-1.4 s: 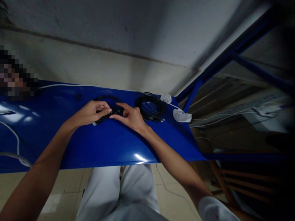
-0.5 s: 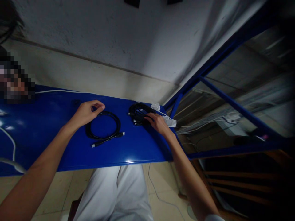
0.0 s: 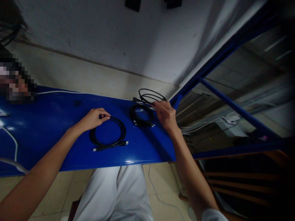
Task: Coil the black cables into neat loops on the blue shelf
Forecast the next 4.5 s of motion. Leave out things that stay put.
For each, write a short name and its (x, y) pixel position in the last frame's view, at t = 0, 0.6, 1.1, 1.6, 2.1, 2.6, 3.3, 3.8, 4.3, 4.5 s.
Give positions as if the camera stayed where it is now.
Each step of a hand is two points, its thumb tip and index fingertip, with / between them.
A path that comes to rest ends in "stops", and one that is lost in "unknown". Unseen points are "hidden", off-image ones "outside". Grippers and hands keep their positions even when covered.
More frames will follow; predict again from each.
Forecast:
coiled black cable: (151, 99) (109, 102) (112, 116) (111, 122) (111, 125) stops
left hand: (111, 117)/(111, 117) (94, 92)/(103, 99) (107, 106)/(108, 110) (108, 113)/(105, 117) (107, 105)/(108, 113) (83, 105)/(83, 105) (77, 106)/(76, 103) (78, 105)/(75, 102) (78, 104)/(75, 104) (77, 101)/(74, 100)
right hand: (154, 107)/(150, 103) (113, 116)/(106, 114) (105, 134)/(106, 128) (105, 138)/(107, 131) (114, 115)/(110, 110) stops

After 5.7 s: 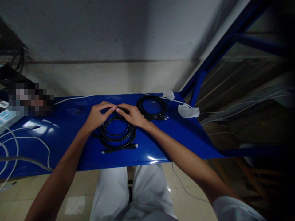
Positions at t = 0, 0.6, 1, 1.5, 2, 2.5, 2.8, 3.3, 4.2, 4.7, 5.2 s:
right hand: (117, 110)/(115, 109) (118, 109)/(120, 108) (119, 108)/(121, 111) (119, 112)/(122, 113) (119, 114)/(123, 113) (117, 114)/(122, 110) (118, 110)/(122, 107) (117, 115)/(120, 106) (117, 113)/(120, 106) (118, 112)/(121, 109) (118, 112)/(119, 110)

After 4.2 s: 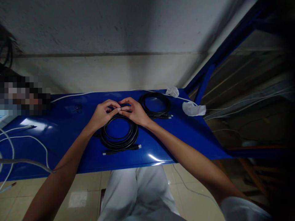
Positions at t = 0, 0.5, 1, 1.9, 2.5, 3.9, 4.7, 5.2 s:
right hand: (118, 112)/(121, 104) (119, 111)/(122, 108) (119, 111)/(120, 109) (118, 111)/(118, 107) (118, 111)/(121, 108) (120, 110)/(121, 110) stops

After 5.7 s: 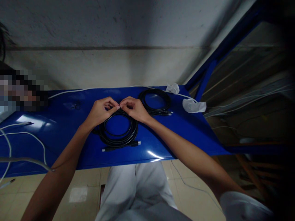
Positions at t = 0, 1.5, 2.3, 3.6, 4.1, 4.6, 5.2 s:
coiled black cable: (154, 101) (154, 101) (154, 102) (155, 89) (119, 98) (122, 104) (122, 110)
right hand: (122, 106)/(120, 108) (126, 97)/(126, 96) (158, 109)/(156, 108) (157, 97)/(161, 96) (116, 109)/(125, 104) (117, 115)/(123, 109) (114, 126)/(121, 119)

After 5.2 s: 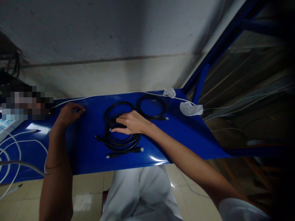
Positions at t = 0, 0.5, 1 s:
left hand: (85, 110)/(83, 110) (89, 101)/(88, 101) (92, 104)/(90, 105)
right hand: (112, 131)/(119, 124) (119, 110)/(120, 112) (123, 109)/(124, 105)

